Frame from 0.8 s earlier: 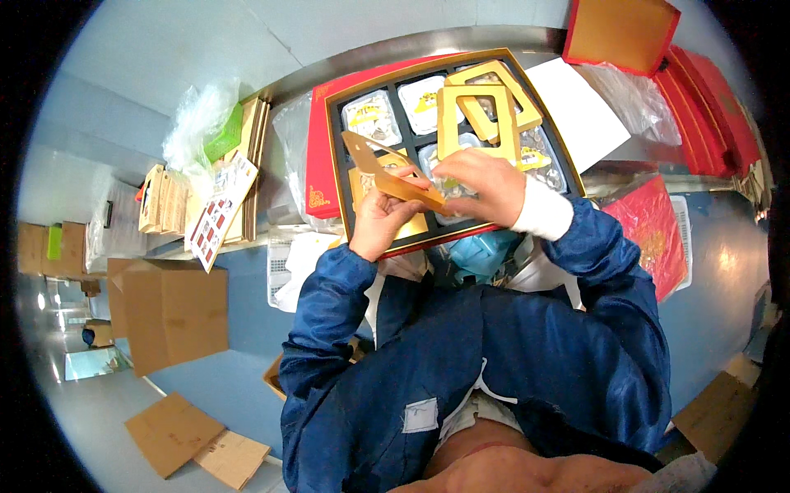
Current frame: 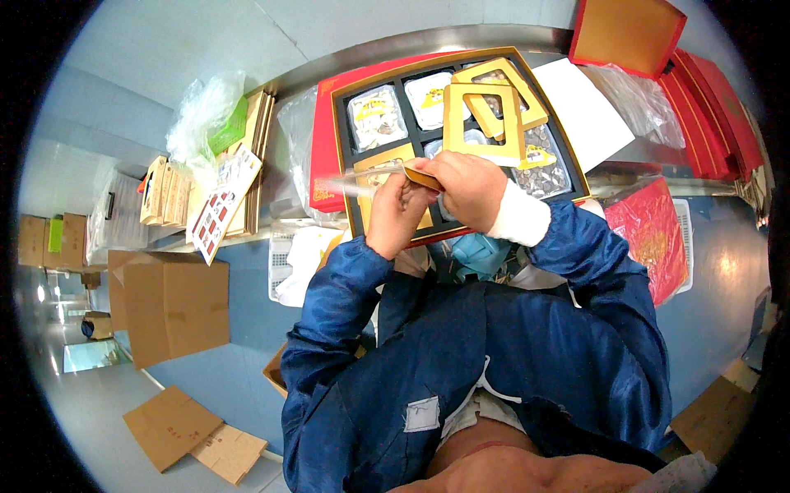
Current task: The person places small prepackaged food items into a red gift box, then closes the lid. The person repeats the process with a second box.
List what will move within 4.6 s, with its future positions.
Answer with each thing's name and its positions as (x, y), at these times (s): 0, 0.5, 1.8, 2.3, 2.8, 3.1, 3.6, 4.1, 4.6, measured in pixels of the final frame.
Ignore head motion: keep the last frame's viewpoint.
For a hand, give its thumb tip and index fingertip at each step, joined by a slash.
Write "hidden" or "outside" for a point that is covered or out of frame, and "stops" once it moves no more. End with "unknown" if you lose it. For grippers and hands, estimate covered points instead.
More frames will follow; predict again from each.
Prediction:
gold cardboard window frame: (383, 182) (378, 169) (355, 107) (365, 118) (370, 108) (372, 114) (373, 115) (377, 119) (378, 124)
left hand: (433, 197)/(423, 165) (429, 189)/(415, 155) (352, 141)/(334, 130) (356, 149)/(342, 146) (352, 140)/(343, 142) (351, 139)/(342, 140) (348, 137)/(346, 138) (346, 108)/(343, 98) (354, 105)/(352, 103)
right hand: (436, 188)/(424, 170) (437, 193)/(430, 181) (385, 126)/(399, 112) (398, 126)/(405, 115) (404, 120)/(409, 119) (404, 120)/(407, 117) (394, 130)/(404, 127) (384, 95)/(385, 74) (389, 85)/(390, 84)

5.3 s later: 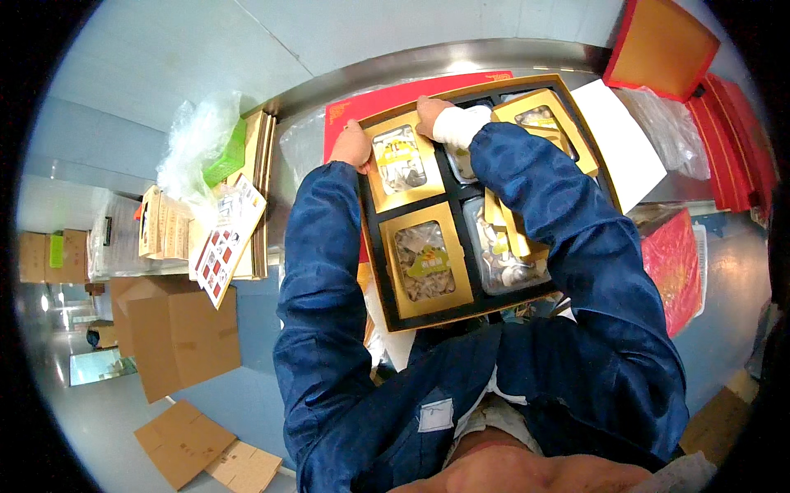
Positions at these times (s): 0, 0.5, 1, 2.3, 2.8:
left hand: (361, 135)/(358, 133) (367, 131)/(369, 130) (376, 140)/(372, 140) (383, 138)/(380, 135) (391, 131)/(387, 132)
right hand: (423, 125)/(427, 111) (418, 113)/(417, 110) (416, 136)/(419, 130) (606, 196)/(608, 179) (606, 207)/(607, 190)

